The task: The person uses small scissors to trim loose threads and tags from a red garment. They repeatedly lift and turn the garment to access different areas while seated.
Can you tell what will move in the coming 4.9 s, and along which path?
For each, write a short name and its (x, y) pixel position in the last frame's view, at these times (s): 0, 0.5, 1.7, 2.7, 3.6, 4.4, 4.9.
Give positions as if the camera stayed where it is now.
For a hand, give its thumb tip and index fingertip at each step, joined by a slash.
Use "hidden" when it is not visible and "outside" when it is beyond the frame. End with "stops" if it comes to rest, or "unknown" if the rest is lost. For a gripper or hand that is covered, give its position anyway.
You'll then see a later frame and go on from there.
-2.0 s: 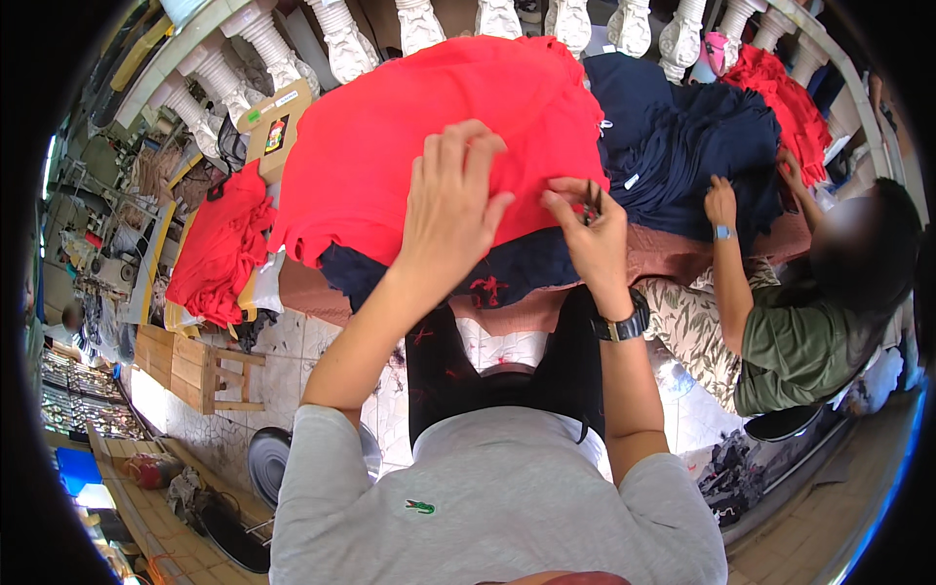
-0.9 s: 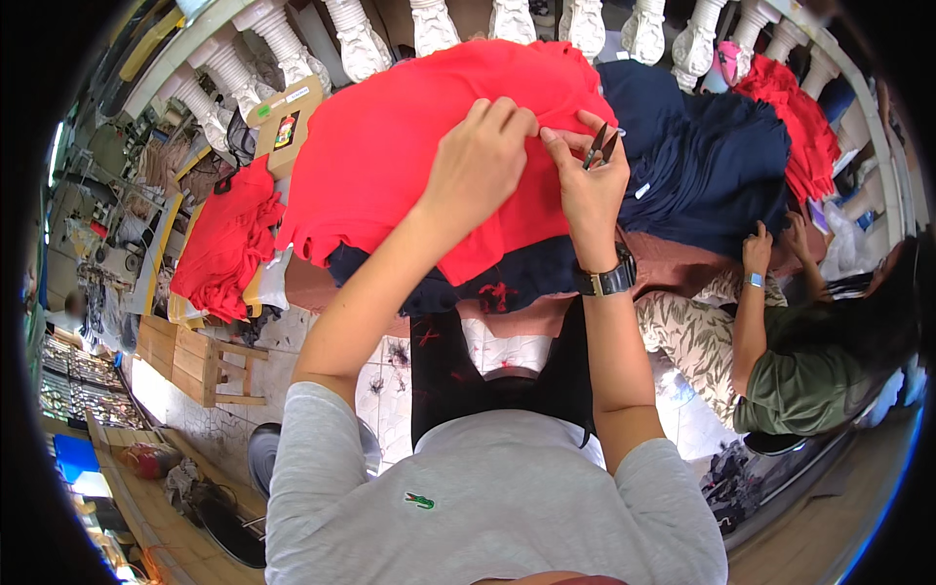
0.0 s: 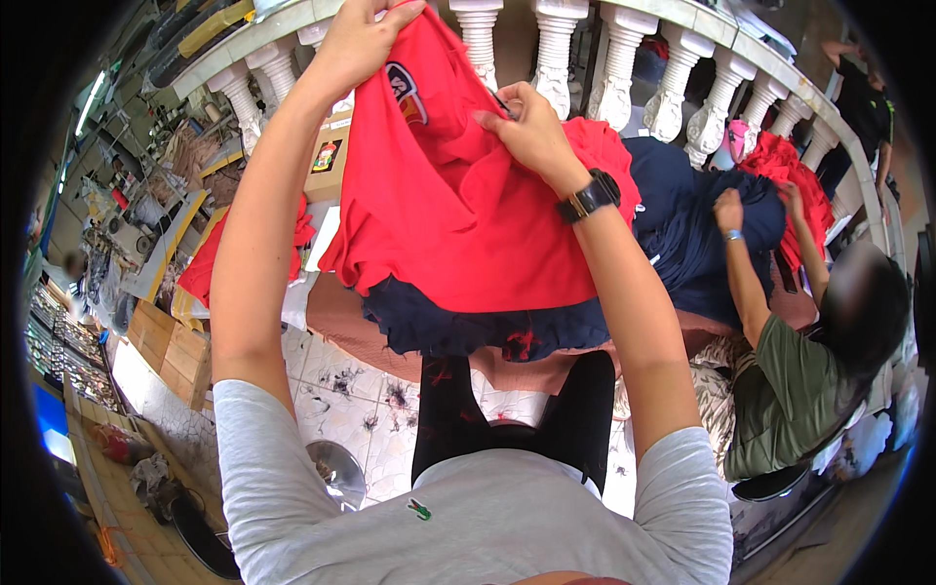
red T-shirt: (446, 168) (460, 108) (529, 194) (527, 186) (521, 181) stops
small black thread scissors: (506, 107) hidden (610, 127) (589, 207) (568, 235) (558, 239) (577, 246)
left hand: (410, 10)/(410, 6) (366, 19)/outside (520, 133)/(514, 124) (524, 191)/(526, 183) (520, 235)/(519, 193) (511, 215)/(507, 193) (513, 217)/(501, 193)
right hand: (482, 108)/(502, 99) outside (577, 109)/(591, 106) (556, 194)/(560, 176) (535, 225)/(535, 225) (531, 231)/(533, 228) (536, 243)/(546, 220)

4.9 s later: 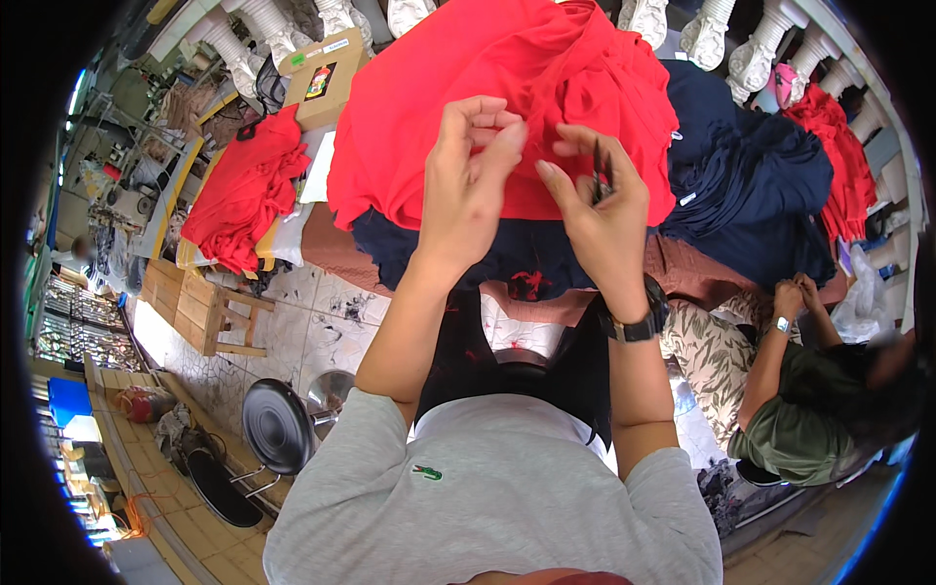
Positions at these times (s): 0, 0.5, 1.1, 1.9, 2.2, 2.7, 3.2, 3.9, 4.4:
red T-shirt: (519, 95) (523, 101) (529, 104) (518, 98) (517, 100) (514, 101) (506, 110) stops
small black thread scissors: (601, 175) (542, 256) (592, 205) (548, 188) (552, 184) (539, 170) (610, 198) (565, 228) (601, 260)
left hand: (516, 135)/(501, 104) (494, 131)/(499, 123) (516, 131)/(516, 134) (493, 111)/(496, 111) (496, 137)/(491, 133) (511, 152)/(513, 151) (503, 181)/(482, 174) (508, 187)/(511, 177) (495, 238)/(512, 220)
right hand: (548, 168)/(561, 140) (512, 238)/(510, 223) (549, 193)/(557, 187) (559, 144)/(522, 207) (564, 138)/(528, 205) (545, 131)/(536, 198) (562, 187)/(574, 177) (526, 217)/(535, 219) (609, 214)/(583, 245)

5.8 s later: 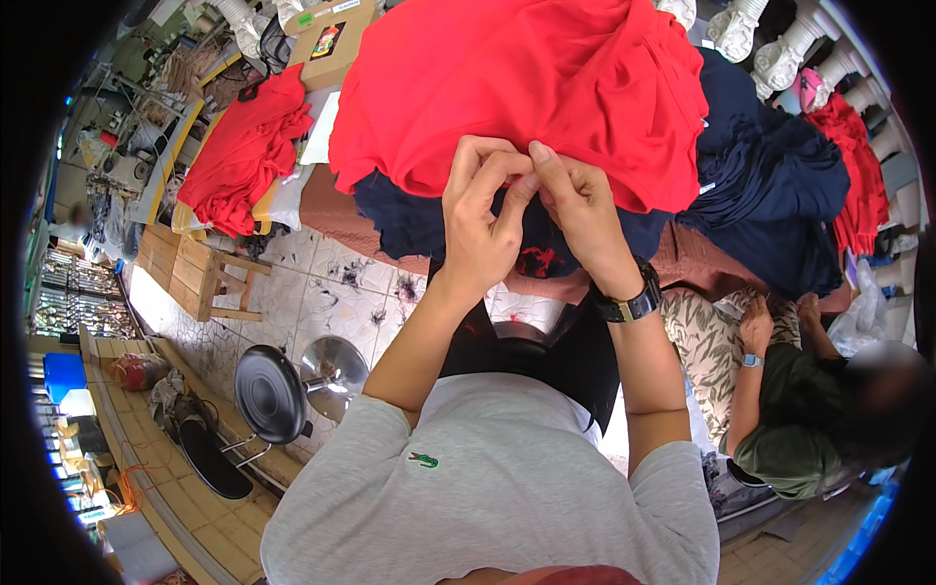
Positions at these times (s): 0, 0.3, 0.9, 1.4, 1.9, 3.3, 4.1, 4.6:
red T-shirt: (526, 80) (527, 82) (523, 86) (519, 77) (526, 68) (540, 70) (547, 80) (553, 84)
small black thread scissors: (544, 187) (629, 196) (600, 197) (601, 189) (603, 171) (669, 186) (669, 173) (604, 224)
left hand: (535, 176)/(527, 171) (515, 200)/(493, 173) (539, 193)/(534, 182) (546, 155)/(547, 159) (554, 146)/(546, 148) (573, 133)/(569, 134) (598, 189)/(592, 185) (582, 201)/(585, 194)
right hand: (535, 156)/(531, 202) (628, 162)/(600, 175) (581, 180)/(584, 154) (585, 181)/(586, 152) (601, 177)/(584, 139) (642, 181)/(628, 193) (634, 150)/(629, 145) (613, 190)/(583, 230)

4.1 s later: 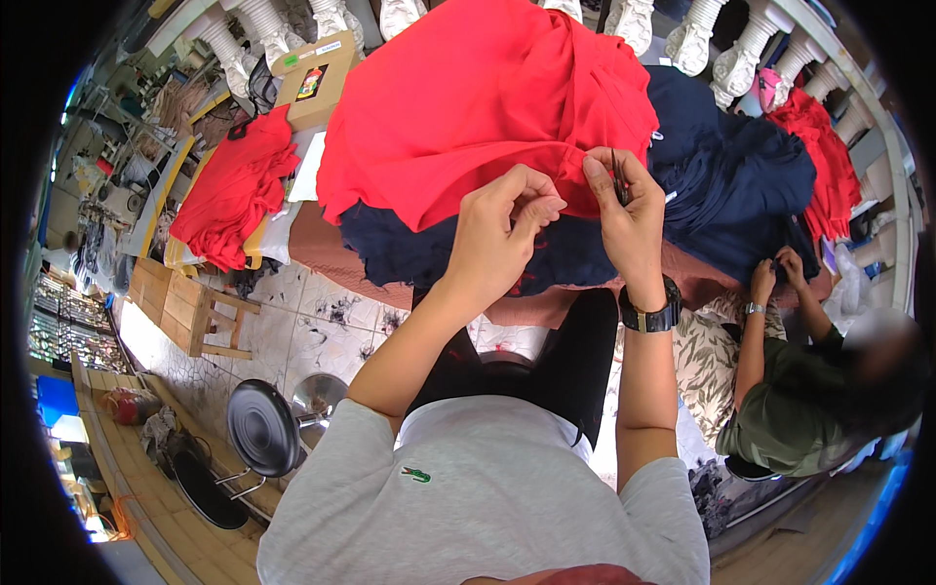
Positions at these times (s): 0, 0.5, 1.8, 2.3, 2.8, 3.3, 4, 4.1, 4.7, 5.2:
red T-shirt: (505, 110) (509, 112) (497, 111) (514, 100) outside (441, 42) (508, 145) (495, 147) (497, 162) (491, 157)
small black thread scissors: (620, 180) (563, 232) (625, 236) (751, 74) (516, 179) hidden (676, 69) (661, 203) (590, 295) (607, 262)
left hand: (556, 201)/(551, 199) (542, 212)/(543, 205) (477, 193)/(466, 185) (463, 151)/(434, 99) unknown
right hand: (586, 163)/(582, 160) (568, 200)/(545, 239) (591, 213)/(606, 192) (705, 34)/outside (416, 147)/(499, 93) unknown

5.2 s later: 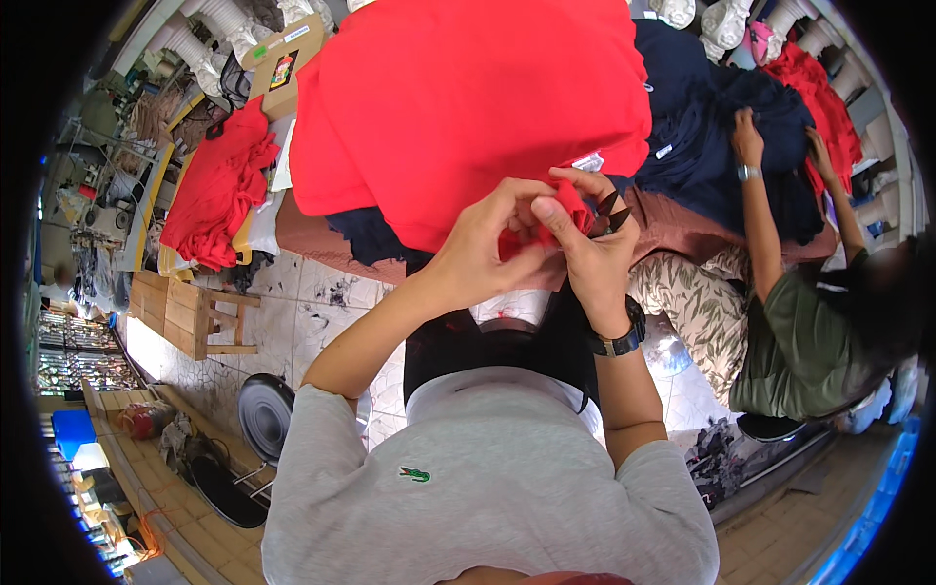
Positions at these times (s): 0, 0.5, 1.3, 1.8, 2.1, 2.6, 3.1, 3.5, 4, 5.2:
red T-shirt: (475, 114) (480, 66) (433, 72) (431, 76) (426, 76) (425, 75) (424, 76) (415, 76) stops
small black thread scissors: (608, 214) (632, 104) (522, 118) (494, 172) (477, 153) (470, 141) (460, 158) (452, 150) (497, 151) (485, 155)
left hand: (543, 244)/(545, 196) (367, 60)/(416, 38) (461, 110)/(440, 95) (443, 121)/(441, 120) (442, 125)/(442, 124) (443, 131)/(441, 131) (416, 133)/(416, 131) (420, 138)/(416, 137) (419, 194)/(413, 185) (423, 158)/(398, 143)
right hand: (534, 207)/(553, 173) (610, 114)/(625, 89) (488, 122)/(486, 89) (468, 119)/(460, 154) (477, 117)/(459, 164) (461, 116)/(466, 163) (457, 124)/(445, 178) (434, 116)/(436, 166) (483, 106)/(483, 165) (484, 119)/(474, 178)

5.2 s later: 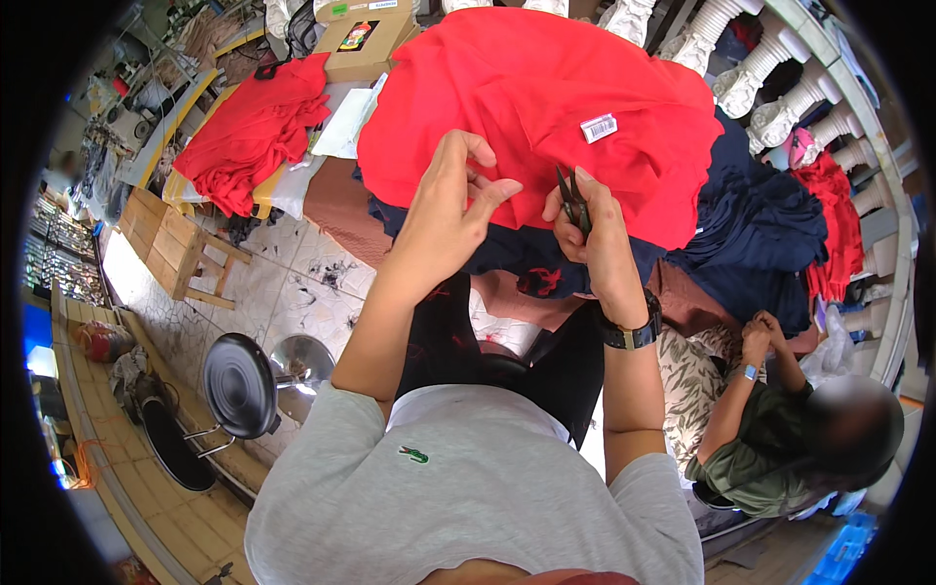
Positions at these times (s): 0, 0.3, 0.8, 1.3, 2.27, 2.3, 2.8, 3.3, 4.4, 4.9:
small black thread scissors: (573, 202) (579, 196) (529, 177) (579, 215) (578, 205) (578, 205) (569, 205) (584, 193) (584, 193) (583, 224)
left hand: (514, 184)/(494, 160) (524, 153)/(516, 154) (507, 160)/(503, 164) (511, 157)/(502, 158) (512, 152)/(509, 141) (511, 151)/(509, 143) (513, 160)/(505, 142) (508, 159)/(505, 159) (518, 151)/(511, 152) (524, 172)/(508, 151)
right hand: (584, 169)/(554, 218) (590, 165)/(556, 210) (536, 152)/(526, 209) (563, 205)/(578, 181) (552, 194)/(570, 167) (552, 194)/(571, 168) (533, 193)/(552, 172) (541, 186)/(561, 166) (543, 187)/(559, 169) (543, 204)/(556, 201)

